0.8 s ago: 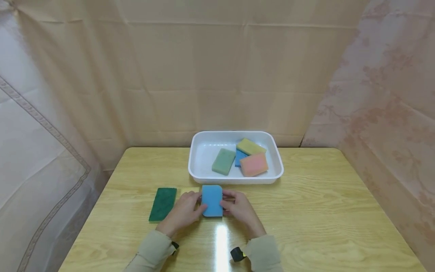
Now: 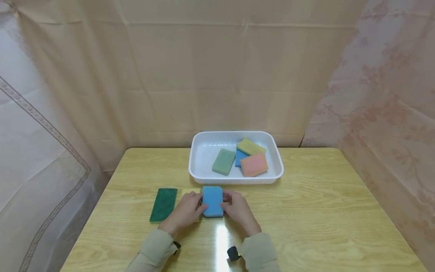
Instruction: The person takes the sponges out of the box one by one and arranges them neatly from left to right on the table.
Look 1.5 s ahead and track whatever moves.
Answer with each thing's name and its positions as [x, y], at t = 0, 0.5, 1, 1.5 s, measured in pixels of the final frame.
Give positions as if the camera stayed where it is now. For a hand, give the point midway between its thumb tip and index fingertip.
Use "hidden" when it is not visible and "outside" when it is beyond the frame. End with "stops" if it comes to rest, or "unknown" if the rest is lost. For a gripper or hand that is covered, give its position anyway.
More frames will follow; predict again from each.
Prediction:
right hand: [221, 198] [221, 199] [220, 201] [223, 189]

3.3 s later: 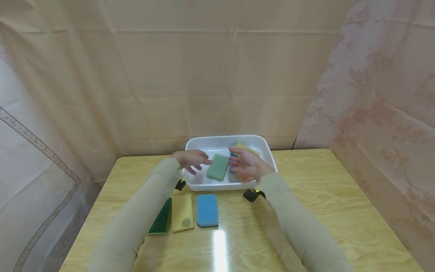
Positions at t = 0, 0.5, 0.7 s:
right hand: [230, 149] [229, 155] [231, 158]

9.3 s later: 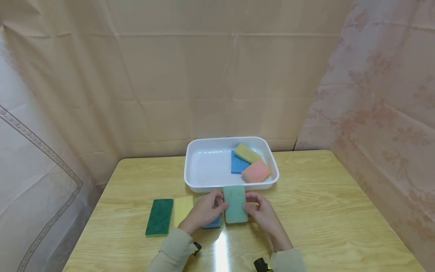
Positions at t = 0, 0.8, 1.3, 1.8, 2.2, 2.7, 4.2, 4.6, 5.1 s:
left hand: [227, 201] [227, 206] [226, 207] [226, 208] [226, 208] [225, 208] [224, 212] [225, 210] [233, 200]
right hand: [245, 200] [244, 204] [243, 204] [242, 205] [241, 205] [242, 205] [241, 203] [240, 203] [253, 186]

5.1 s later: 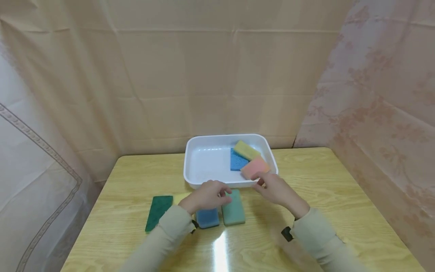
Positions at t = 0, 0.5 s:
left hand: [232, 197] [243, 187]
right hand: [253, 183] [263, 168]

